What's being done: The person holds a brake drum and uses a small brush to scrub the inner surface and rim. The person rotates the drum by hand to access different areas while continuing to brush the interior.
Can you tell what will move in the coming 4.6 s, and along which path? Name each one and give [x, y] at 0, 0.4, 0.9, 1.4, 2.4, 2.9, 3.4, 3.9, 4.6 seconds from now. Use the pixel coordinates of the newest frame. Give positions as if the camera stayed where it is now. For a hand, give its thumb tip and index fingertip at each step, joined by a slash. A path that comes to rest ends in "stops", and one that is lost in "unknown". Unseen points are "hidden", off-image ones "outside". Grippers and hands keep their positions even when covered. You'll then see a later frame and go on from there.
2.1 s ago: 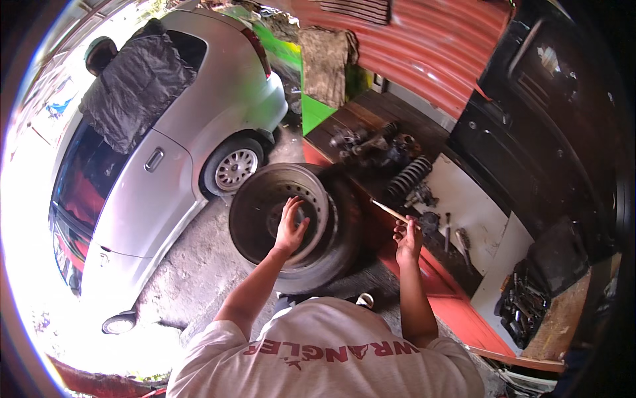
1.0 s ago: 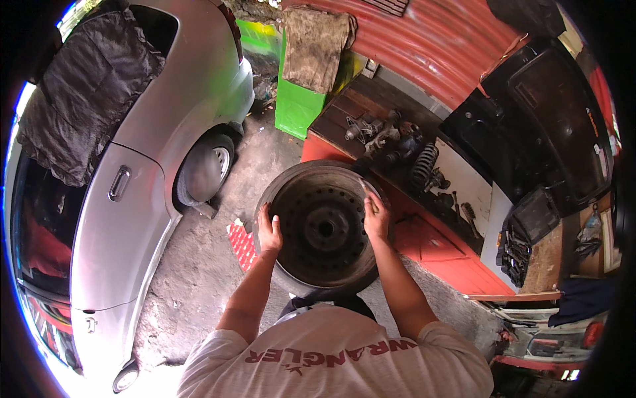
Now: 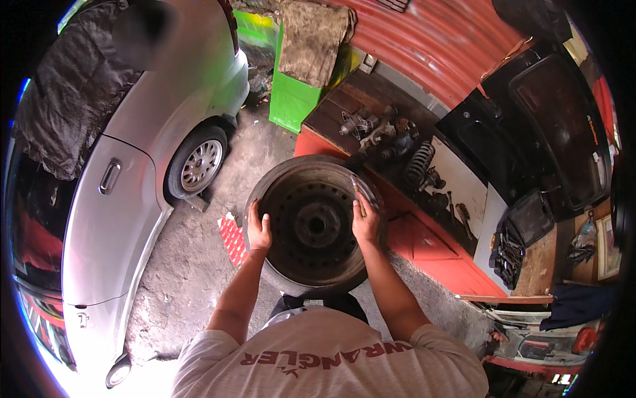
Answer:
small wooden-handled brush: [359, 196] [359, 196] [362, 194] [361, 190] [386, 209] [392, 224] [388, 223] [389, 229] [367, 258]
right hand: [356, 202]/[357, 193] [358, 203]/[360, 195] [361, 200]/[364, 191] [360, 199]/[362, 190] [389, 213]/[388, 208] [393, 226]/[394, 223] [386, 225]/[389, 223] [385, 228]/[388, 225] [362, 258]/[367, 256]

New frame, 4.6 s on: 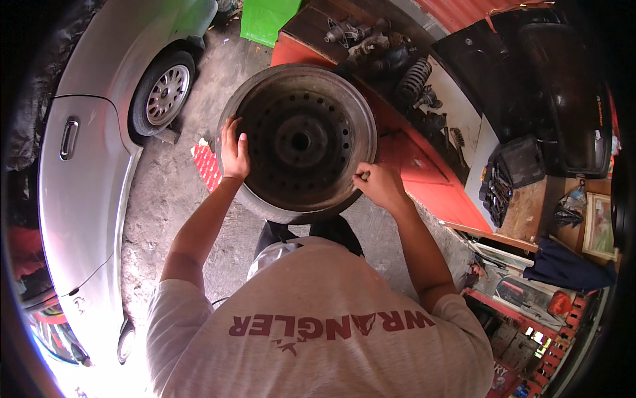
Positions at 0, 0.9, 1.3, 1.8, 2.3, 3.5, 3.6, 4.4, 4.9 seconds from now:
small wooden-handled brush: [361, 177] [363, 168] [353, 166] [341, 184] [344, 183] [365, 173] [365, 178] [351, 183] [340, 182]
left hand: [245, 133]/[240, 118] [236, 135]/[222, 125] [236, 136]/[225, 124] [238, 136]/[232, 124] [234, 136]/[224, 124] [234, 157]/[222, 142] [233, 152]/[220, 138] [235, 151]/[228, 134] [248, 158]/[238, 136]
right hand: [355, 177]/[360, 175] [352, 168]/[360, 169] [349, 168]/[351, 168] [334, 181]/[342, 180] [339, 178]/[343, 176] [361, 170]/[363, 169] [359, 177]/[362, 174] [345, 178]/[349, 178] [336, 180]/[338, 178]

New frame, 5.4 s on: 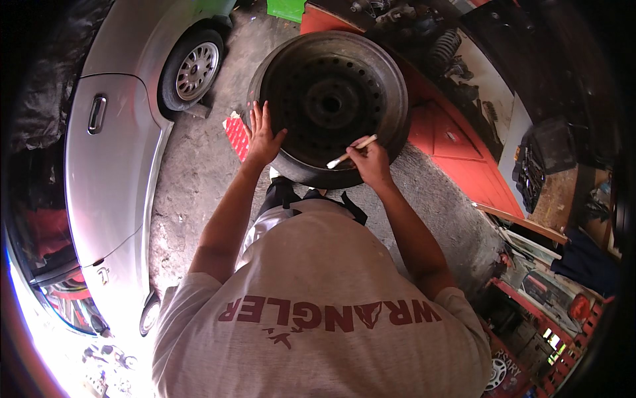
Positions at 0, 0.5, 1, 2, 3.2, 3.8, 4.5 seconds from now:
small wooden-handled brush: [352, 151] [367, 146] [391, 132] [333, 145] [371, 136] [406, 126] [390, 65]
right hand: [350, 148]/[355, 145] [362, 142]/[367, 141] [387, 131]/[392, 131] [331, 142]/[335, 143] [365, 136]/[370, 134] [401, 124]/[406, 122] [385, 64]/[387, 62]

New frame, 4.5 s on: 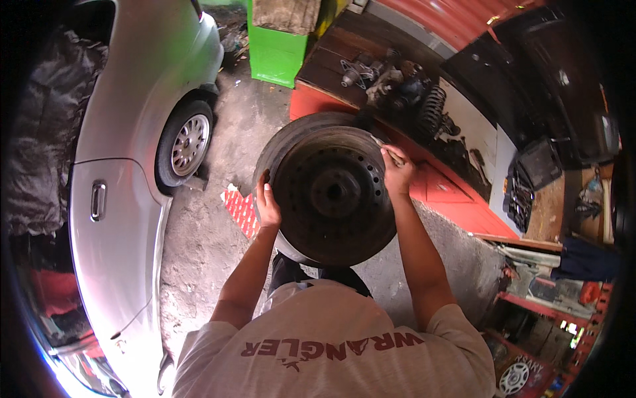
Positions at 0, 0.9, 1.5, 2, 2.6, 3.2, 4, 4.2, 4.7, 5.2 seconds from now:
small wooden-handled brush: [388, 151] [396, 149] [410, 200] [412, 183] [373, 156] [338, 153] [344, 153] [354, 144] [342, 150] [337, 149]
left hand: [268, 184]/[266, 171] [264, 229]/[263, 209] [264, 169]/[271, 155] [249, 182]/[254, 168] [262, 191]/[260, 173] [260, 193]/[257, 175] [259, 197]/[256, 178] [261, 195]/[256, 175] [258, 194]/[254, 174] [220, 199]/[229, 181]
right hand: [383, 150]/[385, 148] [400, 147]/[392, 147] [421, 206]/[416, 201] [424, 195]/[420, 189] [371, 161]/[374, 152] [344, 159]/[343, 152] [345, 161]/[343, 153] [353, 154]/[351, 146] [340, 160]/[339, 152] [335, 158]/[334, 148]

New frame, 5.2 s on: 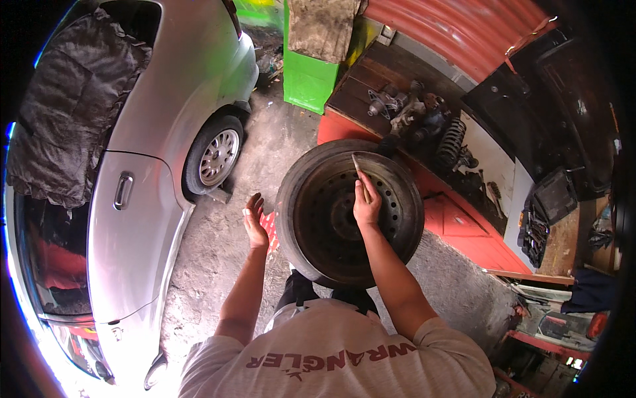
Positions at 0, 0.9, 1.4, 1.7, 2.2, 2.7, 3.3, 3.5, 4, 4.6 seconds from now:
small wooden-handled brush: [360, 174] [367, 172] [343, 179] [330, 198] [429, 181] [425, 201] [422, 228] [425, 188] [421, 217] [413, 204]
left hand: [245, 208]/[255, 194] [248, 207]/[260, 196] [243, 202]/[255, 191] [242, 201]/[254, 191] [285, 231]/[282, 216] [276, 206]/[278, 191] [274, 169]/[279, 159] [283, 208]/[281, 195] [298, 187]/[289, 165] [289, 194]/[284, 178]
right hand: [357, 182]/[358, 173] [362, 181]/[360, 173] [343, 187]/[341, 180] [336, 203]/[331, 196] [418, 185]/[420, 183] [421, 205]/[420, 200] [416, 226]/[420, 220] [413, 196]/[416, 188] [412, 221]/[416, 215] [411, 215]/[415, 208]

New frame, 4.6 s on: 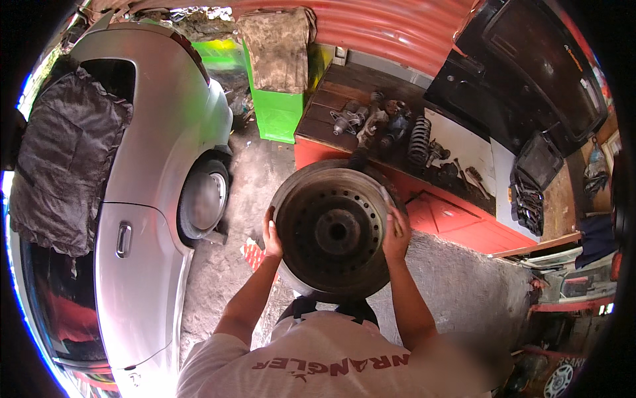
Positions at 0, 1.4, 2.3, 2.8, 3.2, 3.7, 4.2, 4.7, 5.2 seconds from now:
small wooden-handled brush: [391, 206] [358, 195] [359, 188] [353, 192] [345, 203] [344, 193] [348, 190] [342, 190] [336, 191]
right hand: [390, 217]/[393, 209] [357, 202]/[356, 194] [357, 195]/[356, 189] [351, 200]/[350, 193] [343, 207]/[341, 199] [344, 201]/[341, 192] [346, 199]/[343, 190] [340, 199]/[337, 188] [335, 200]/[332, 190]

